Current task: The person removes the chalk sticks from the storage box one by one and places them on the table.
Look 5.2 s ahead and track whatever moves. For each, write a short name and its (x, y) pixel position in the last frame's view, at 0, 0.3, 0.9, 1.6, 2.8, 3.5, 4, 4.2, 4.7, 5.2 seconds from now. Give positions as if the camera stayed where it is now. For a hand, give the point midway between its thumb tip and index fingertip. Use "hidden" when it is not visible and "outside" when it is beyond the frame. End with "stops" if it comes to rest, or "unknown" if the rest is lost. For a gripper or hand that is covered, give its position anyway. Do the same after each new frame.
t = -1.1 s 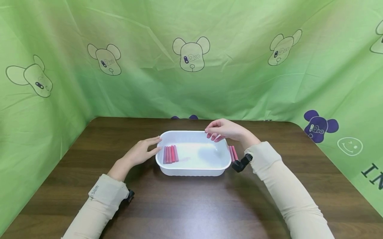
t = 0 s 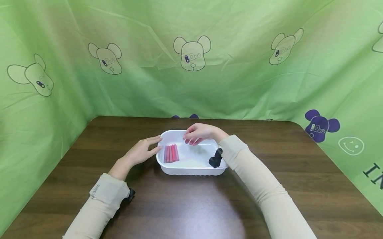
pale mauve chalk stick: (177, 153) (177, 153) (177, 153) (177, 153) (180, 147) (187, 143) (192, 142) (196, 142) (205, 143) (212, 143)
right hand: (194, 139) (192, 140) (190, 148) (187, 152) (191, 147) (198, 143) (203, 142) (206, 142) (216, 143) (222, 144)

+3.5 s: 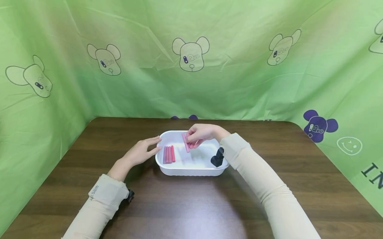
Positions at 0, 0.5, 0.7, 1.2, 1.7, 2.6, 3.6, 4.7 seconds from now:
pale mauve chalk stick: (186, 143) (191, 142) (194, 143) (204, 143) (211, 144) (226, 144) (238, 150) (238, 153)
right hand: (197, 143) (202, 142) (205, 142) (215, 143) (221, 144) (237, 144) (248, 150) (248, 154)

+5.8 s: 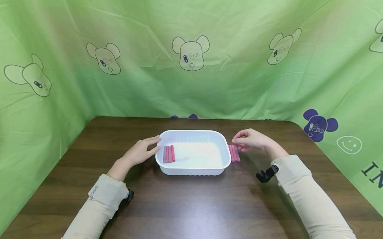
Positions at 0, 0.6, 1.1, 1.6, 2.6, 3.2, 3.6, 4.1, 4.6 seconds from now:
right hand: (243, 142) (228, 135) (213, 133) (203, 135) (190, 145) (187, 151) (184, 152) (183, 153) (186, 150)

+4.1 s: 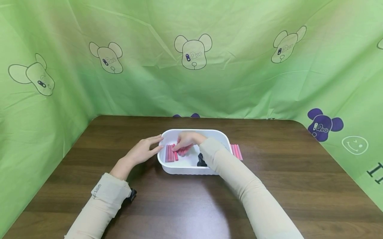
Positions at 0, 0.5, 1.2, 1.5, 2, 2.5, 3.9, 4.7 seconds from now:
coral red chalk stick: (175, 153) (178, 150) (184, 145) (188, 143) (194, 142) (199, 142) (220, 144) (235, 143)
right hand: (186, 152) (188, 150) (194, 144) (198, 142) (203, 141) (209, 141) (230, 143) (244, 142)

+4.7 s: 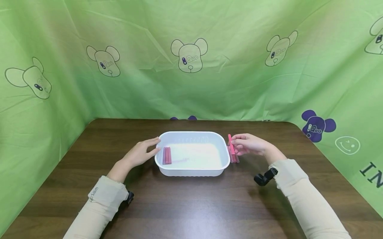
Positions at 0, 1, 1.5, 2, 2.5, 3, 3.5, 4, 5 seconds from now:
coral red chalk stick: (231, 144) (239, 151) stops
right hand: (241, 143) (249, 150) (248, 152) (249, 150) (243, 142) (227, 136) (210, 135) (197, 139) (184, 151)

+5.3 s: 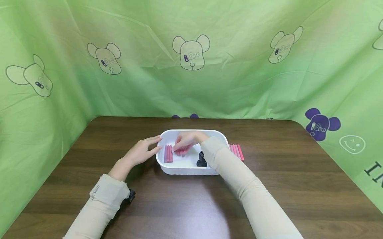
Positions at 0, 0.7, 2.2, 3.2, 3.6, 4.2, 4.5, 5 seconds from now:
dusty rose chalk stick: (171, 153) (171, 154) (183, 144) (198, 139) (204, 140) (214, 141) (220, 140) (236, 142)
right hand: (185, 151) (182, 153) (194, 144) (208, 140) (214, 141) (225, 140) (231, 140) (246, 142)

